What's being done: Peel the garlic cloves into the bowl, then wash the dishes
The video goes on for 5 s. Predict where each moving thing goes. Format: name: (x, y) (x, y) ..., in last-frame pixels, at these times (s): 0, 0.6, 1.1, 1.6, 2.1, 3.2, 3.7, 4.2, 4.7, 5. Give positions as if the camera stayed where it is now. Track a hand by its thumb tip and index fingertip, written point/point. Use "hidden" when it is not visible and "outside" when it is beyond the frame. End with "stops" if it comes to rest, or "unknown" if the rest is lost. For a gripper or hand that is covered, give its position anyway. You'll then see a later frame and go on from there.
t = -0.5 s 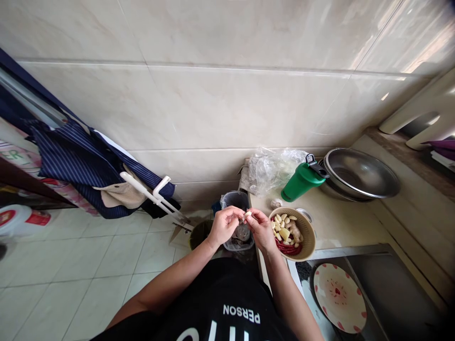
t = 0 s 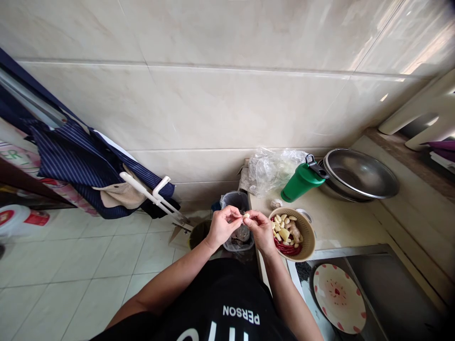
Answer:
small garlic clove: (246, 217) (245, 216) (273, 214) hidden hidden hidden hidden hidden hidden hidden
plump garlic clove: hidden hidden hidden hidden (239, 222) (241, 219) (244, 213) stops
left hand: (244, 219)/(240, 218) (243, 218)/(239, 217) (241, 217)/(240, 218) (238, 220)/(246, 224) (236, 218)/(242, 216) (238, 212)/(239, 226) (244, 215)/(241, 211) stops
right hand: (246, 220)/(247, 217) (248, 217)/(246, 211) (271, 216)/(270, 211) (277, 223)/(280, 212) (244, 218)/(243, 220) (246, 211)/(244, 221) (252, 210)/(249, 216) (248, 213)/(243, 212) stops

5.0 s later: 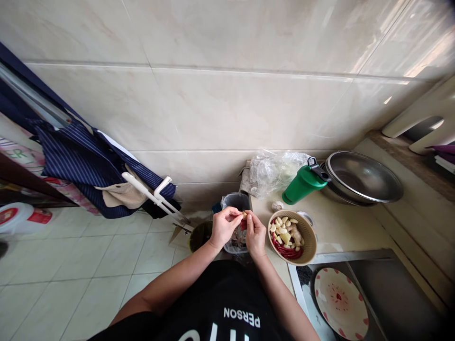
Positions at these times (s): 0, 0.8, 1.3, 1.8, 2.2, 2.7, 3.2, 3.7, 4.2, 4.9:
right hand: (249, 216)/(243, 213) (249, 217)/(248, 216) (247, 218)/(246, 216) (245, 218)/(243, 217) (247, 216)/(248, 214) (252, 215)/(250, 211) (248, 218)/(245, 213) (244, 218)/(241, 214) (240, 221)/(239, 215) (249, 217)/(247, 211)

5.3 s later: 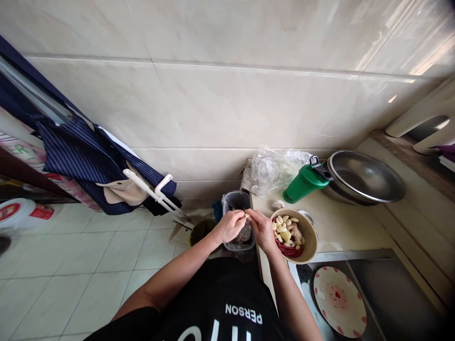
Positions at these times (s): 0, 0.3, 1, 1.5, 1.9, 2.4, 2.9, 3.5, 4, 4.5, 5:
plump garlic clove: (247, 215) (244, 216) (246, 215) (257, 209) (255, 211) (251, 212) (257, 210) hidden hidden hidden hidden
left hand: (246, 217)/(242, 227) (244, 218)/(241, 227) (244, 214)/(240, 226) (243, 216)/(238, 227) (243, 216)/(247, 217) (246, 211)/(242, 210) (247, 220)/(244, 216) (236, 217)/(242, 222) (263, 233)/(268, 227) (244, 220)/(248, 221) (242, 220)/(245, 222)
right hand: (250, 217)/(243, 211) (248, 218)/(240, 212) (247, 216)/(243, 212) (259, 210)/(260, 203) (257, 214)/(256, 210) (253, 217)/(251, 212) (258, 213)/(257, 212) (300, 229)/(300, 220) (294, 236)/(289, 226) (296, 224)/(292, 219) (276, 206)/(273, 200)

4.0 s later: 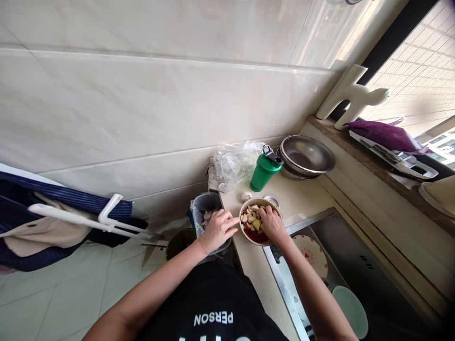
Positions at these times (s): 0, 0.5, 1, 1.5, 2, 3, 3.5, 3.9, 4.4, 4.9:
garlic bulb: (245, 197) (245, 197) (243, 197) (213, 228) (227, 226) (211, 215) (210, 216) (212, 217) (216, 216) (216, 217)
left hand: (236, 228)/(240, 221) (217, 221)/(221, 221) (216, 222)/(220, 222) (214, 221)/(220, 219) (214, 216)/(216, 216) (215, 218)/(217, 213) (209, 214)/(215, 213) (213, 212)/(216, 223) (207, 213)/(212, 223) (208, 209)/(213, 220)
right hand: (265, 221)/(260, 213) (264, 211)/(260, 206) (245, 198)/(242, 194) (213, 234)/(212, 221) (224, 232)/(226, 220) (217, 214)/(214, 209) (212, 216)/(209, 214) (215, 213)/(214, 213) (221, 210)/(215, 214) (220, 207)/(216, 219)

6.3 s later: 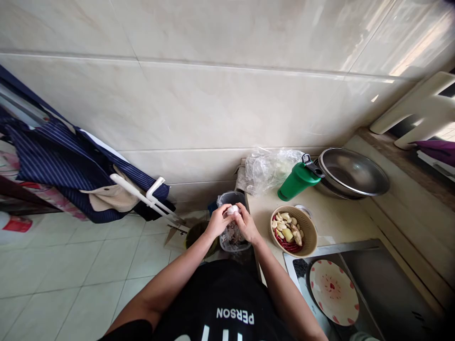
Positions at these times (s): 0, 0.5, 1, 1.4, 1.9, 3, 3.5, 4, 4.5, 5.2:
garlic bulb: (232, 210) (241, 217) (237, 215) (239, 216) (238, 212) (234, 213) (231, 217) (225, 218) (220, 217) (227, 227)
left hand: (235, 214)/(233, 207) (237, 212)/(239, 214) (237, 211)/(237, 223) (238, 211)/(235, 224) (238, 209)/(238, 220) (235, 210)/(235, 211) (237, 213)/(236, 214) (228, 208)/(230, 200) (225, 207)/(223, 207) (237, 214)/(235, 222)
right hand: (237, 212)/(236, 205) (247, 209)/(241, 216) (240, 210)/(236, 218) (244, 210)/(239, 219) (241, 211)/(239, 217) (236, 214)/(236, 215) (236, 212)/(235, 214) (241, 208)/(241, 210) (236, 220)/(234, 217) (243, 216)/(242, 211)

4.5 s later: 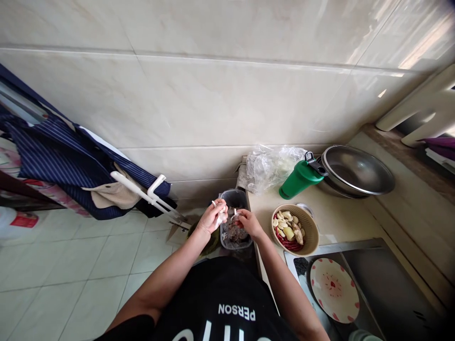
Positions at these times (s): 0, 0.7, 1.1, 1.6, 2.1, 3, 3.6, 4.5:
garlic bulb: (220, 215) (228, 225) (228, 228) (229, 227) (229, 227) (230, 228) (231, 228) hidden
left hand: (226, 205)/(224, 205) (237, 212)/(236, 220) (241, 214)/(239, 224) (238, 212)/(236, 221) (239, 213)/(237, 221) (241, 212)/(238, 222) (239, 215)/(236, 225) (239, 215)/(237, 224)
right hand: (236, 218)/(235, 215) (244, 214)/(243, 209) (244, 215)/(238, 213) (240, 212)/(235, 211) (247, 210)/(249, 207) (244, 216)/(242, 213) stops

